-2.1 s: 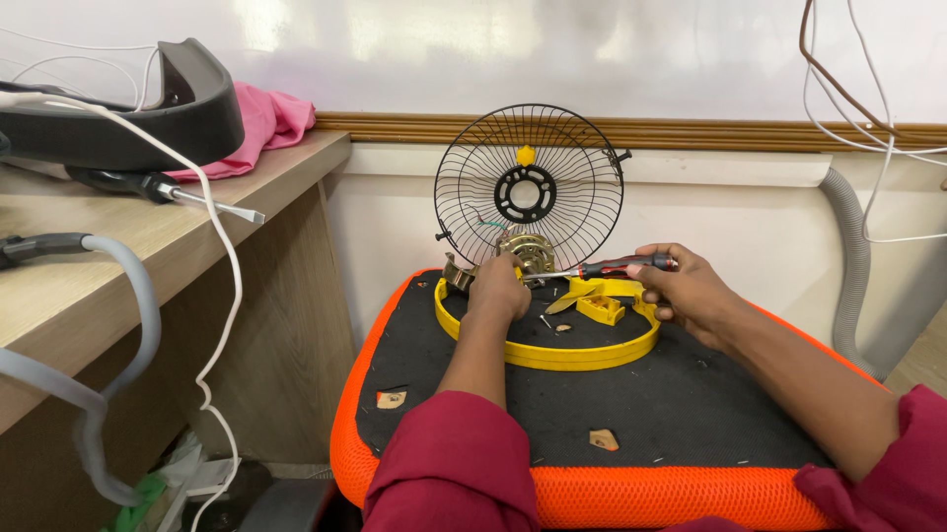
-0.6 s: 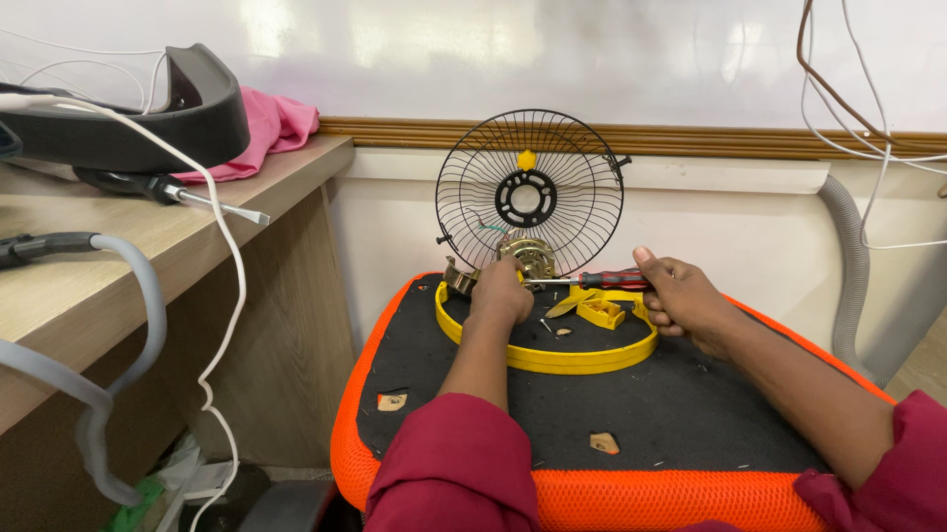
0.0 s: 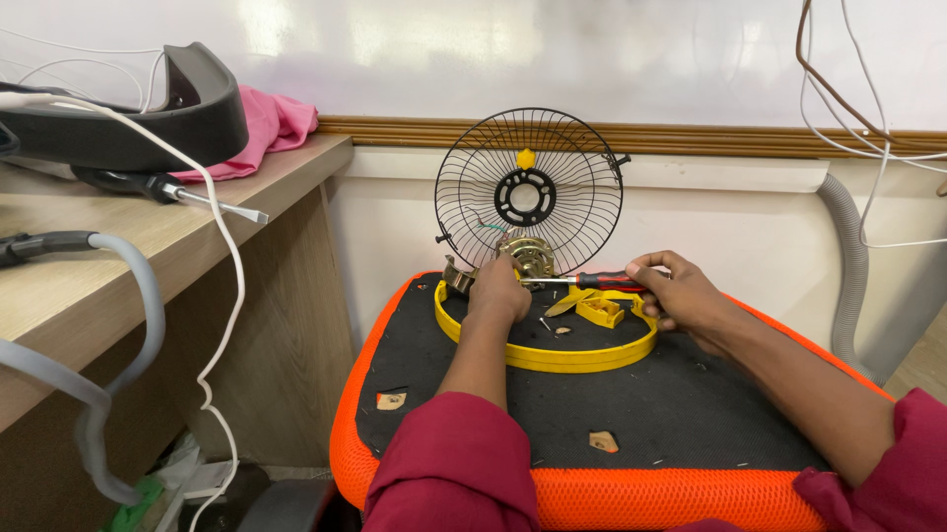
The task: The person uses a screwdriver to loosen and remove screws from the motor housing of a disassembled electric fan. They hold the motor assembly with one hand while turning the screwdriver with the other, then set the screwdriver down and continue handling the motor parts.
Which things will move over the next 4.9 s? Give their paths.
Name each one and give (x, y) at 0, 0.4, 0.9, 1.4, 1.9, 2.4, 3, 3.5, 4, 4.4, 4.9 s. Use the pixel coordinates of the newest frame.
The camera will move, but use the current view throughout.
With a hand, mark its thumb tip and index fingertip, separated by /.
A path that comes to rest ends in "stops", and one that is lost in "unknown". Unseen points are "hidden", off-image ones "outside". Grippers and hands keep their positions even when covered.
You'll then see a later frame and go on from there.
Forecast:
red and black screwdriver: (598, 279) (597, 276) (596, 279) (598, 276) (597, 277) (596, 274) (597, 272) (597, 271) (598, 277) (614, 262) (638, 266)
left hand: (517, 300)/(515, 267) (517, 300)/(514, 267) (516, 301)/(514, 268) (515, 300)/(513, 267) (514, 301)/(514, 268) (514, 301)/(514, 268) (514, 298)/(512, 267) (513, 300)/(514, 267) (515, 300)/(513, 268) (510, 296)/(510, 267) (509, 281)/(514, 253)
right hand: (631, 268)/(635, 275) (631, 268)/(630, 276) (627, 271)/(627, 276) (622, 274)/(625, 271) (624, 273)/(628, 272) (632, 259)/(632, 279) (626, 268)/(628, 268) (638, 270)/(646, 264) (629, 257)/(627, 278) (646, 242)/(648, 247) (682, 237)/(696, 257)

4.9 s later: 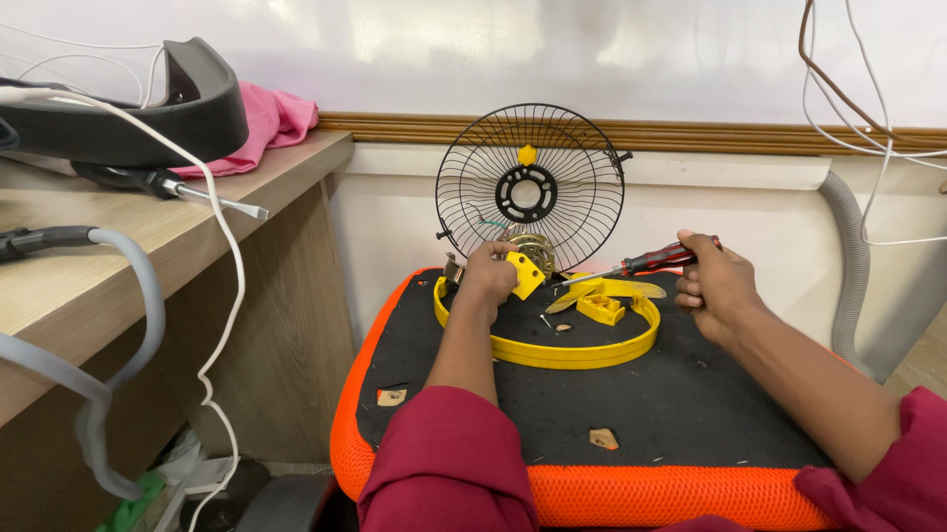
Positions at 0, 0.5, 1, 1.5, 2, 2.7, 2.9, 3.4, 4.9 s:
red and black screwdriver: (639, 265) (631, 268) (631, 253) (610, 260) (630, 241) (587, 272) (585, 278) (589, 268) (584, 278)
yellow plastic gearbox housing: (524, 275) (510, 248) (500, 253) (508, 258) (515, 266) (521, 271) stops
left hand: (511, 279)/(515, 251) (501, 222)/(507, 229) (497, 212)/(505, 229) (477, 232)/(512, 247) (503, 234)/(519, 253) (522, 250)/(528, 265) (521, 249)/(530, 264) (520, 251)/(529, 264) (522, 257)/(527, 269)
right hand: (684, 235)/(698, 255) (677, 234)/(690, 255) (686, 253)/(687, 269) (646, 253)/(633, 272) (624, 266)/(636, 283) (593, 297)/(594, 270) (592, 303)/(591, 277) (597, 296)/(598, 269) (593, 303)/(595, 278)

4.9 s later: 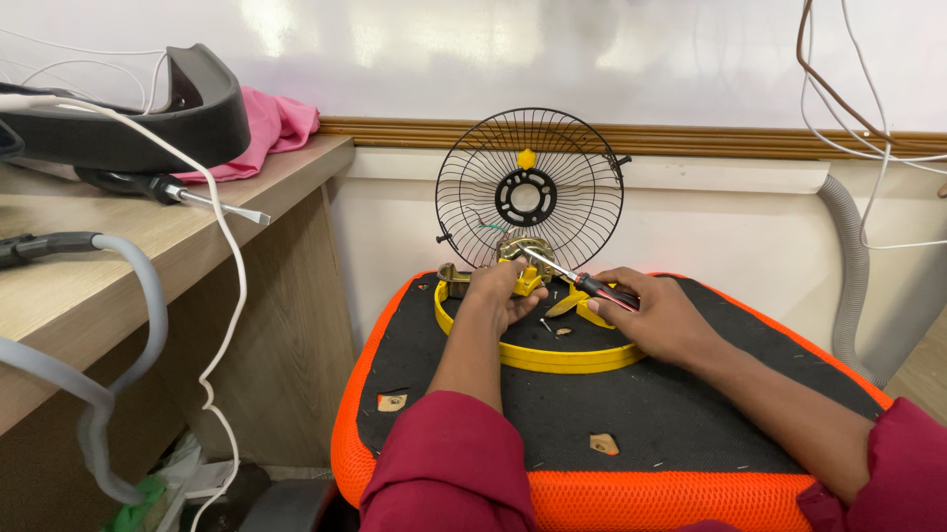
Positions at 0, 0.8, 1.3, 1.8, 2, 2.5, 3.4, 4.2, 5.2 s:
red and black screwdriver: (584, 282) (603, 253) (583, 284) (590, 265) (591, 266) (588, 268) (584, 274) stops
left hand: (523, 261)/(528, 273) (523, 258)/(527, 269) (524, 259)/(531, 271) (535, 240)/(535, 264) (542, 244)/(539, 263) (539, 252)/(533, 264) (552, 300)/(534, 279) (536, 305)/(545, 284) (519, 298)/(523, 278)
right hand: (593, 307)/(595, 282) (607, 279)/(618, 257) (589, 306)/(595, 278) (596, 290)/(606, 266) (596, 289)/(605, 266) (596, 293)/(606, 271) (592, 300)/(599, 273) (590, 305)/(600, 282) (591, 307)/(601, 285)

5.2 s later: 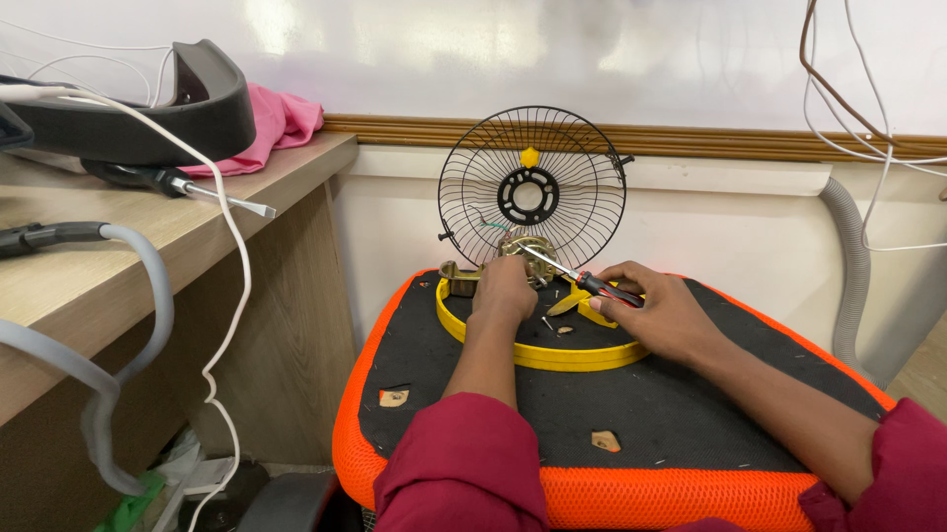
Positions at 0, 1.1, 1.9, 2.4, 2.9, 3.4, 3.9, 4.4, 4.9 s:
red and black screwdriver: (584, 279) (583, 292) (582, 296) (584, 299) (593, 282) (598, 272) stops
left hand: (522, 295)/(526, 276) (512, 282)/(515, 258) (515, 285)/(518, 262) (521, 292)/(530, 273) (522, 279)/(517, 265) stops
right hand: (595, 306)/(604, 284) (597, 300)/(601, 295) (599, 301)/(602, 299) (597, 302)/(602, 298) (631, 272)/(633, 280) (632, 270)/(636, 269) (636, 261)/(630, 265) (640, 248)/(637, 266) (635, 258)/(647, 246)

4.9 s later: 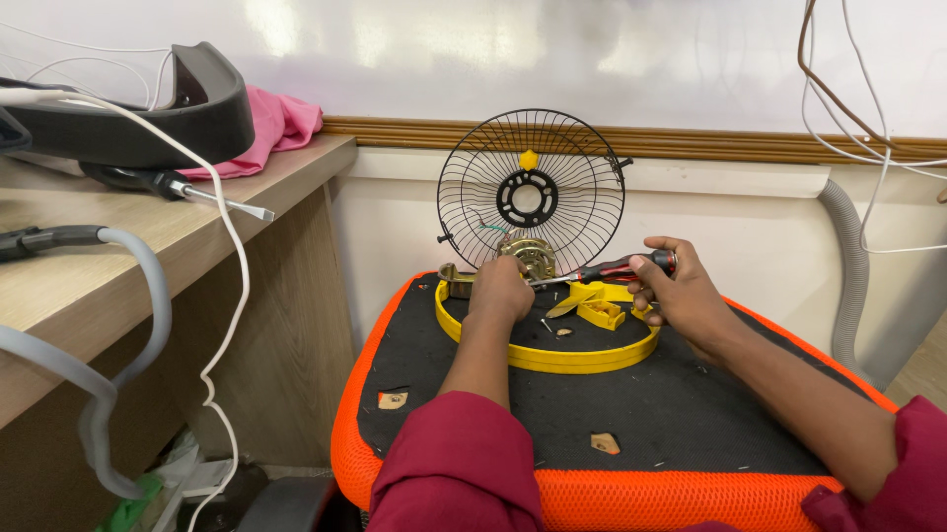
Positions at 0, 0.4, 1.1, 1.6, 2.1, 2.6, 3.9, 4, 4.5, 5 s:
left hand: (522, 286)/(522, 269) (521, 286)/(519, 269) (520, 285)/(518, 269) (520, 284)/(518, 268) (499, 287)/(510, 267) (508, 289)/(524, 277) (530, 286)/(529, 273) (529, 285)/(527, 273) (527, 290)/(529, 285) (520, 300)/(521, 297)
right hand: (636, 259)/(647, 247) (639, 264)/(634, 258) (632, 262)/(634, 256) (627, 266)/(633, 263) (645, 254)/(649, 254) (645, 252)/(650, 252) (633, 253)/(645, 254) (631, 256)/(638, 248) (626, 258)/(637, 254) (632, 263)/(629, 265)

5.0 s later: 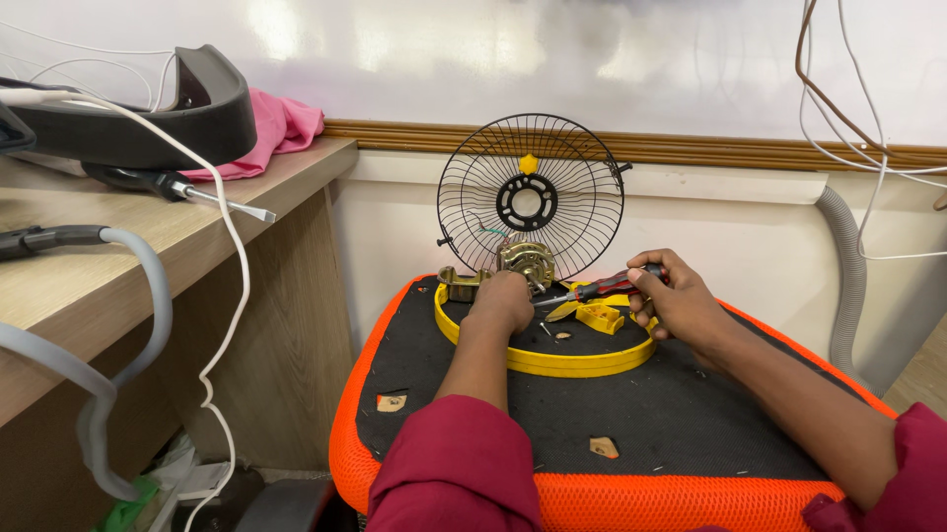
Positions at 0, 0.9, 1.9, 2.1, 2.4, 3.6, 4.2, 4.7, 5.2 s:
left hand: (521, 305)/(522, 301) (518, 288)/(524, 293) (520, 290)/(524, 297) (521, 290)/(523, 296) (521, 290)/(523, 296) (522, 295)/(524, 288) (513, 305)/(492, 282) (509, 300)/(496, 284) (507, 290)/(497, 277)
right hand: (632, 268)/(630, 270) (628, 269)/(635, 274) (636, 272)/(633, 269) (638, 264)/(635, 277) (634, 272)/(635, 269) (630, 275)/(627, 280) (613, 283)/(617, 297) (609, 290)/(610, 290) (617, 284)/(617, 280)

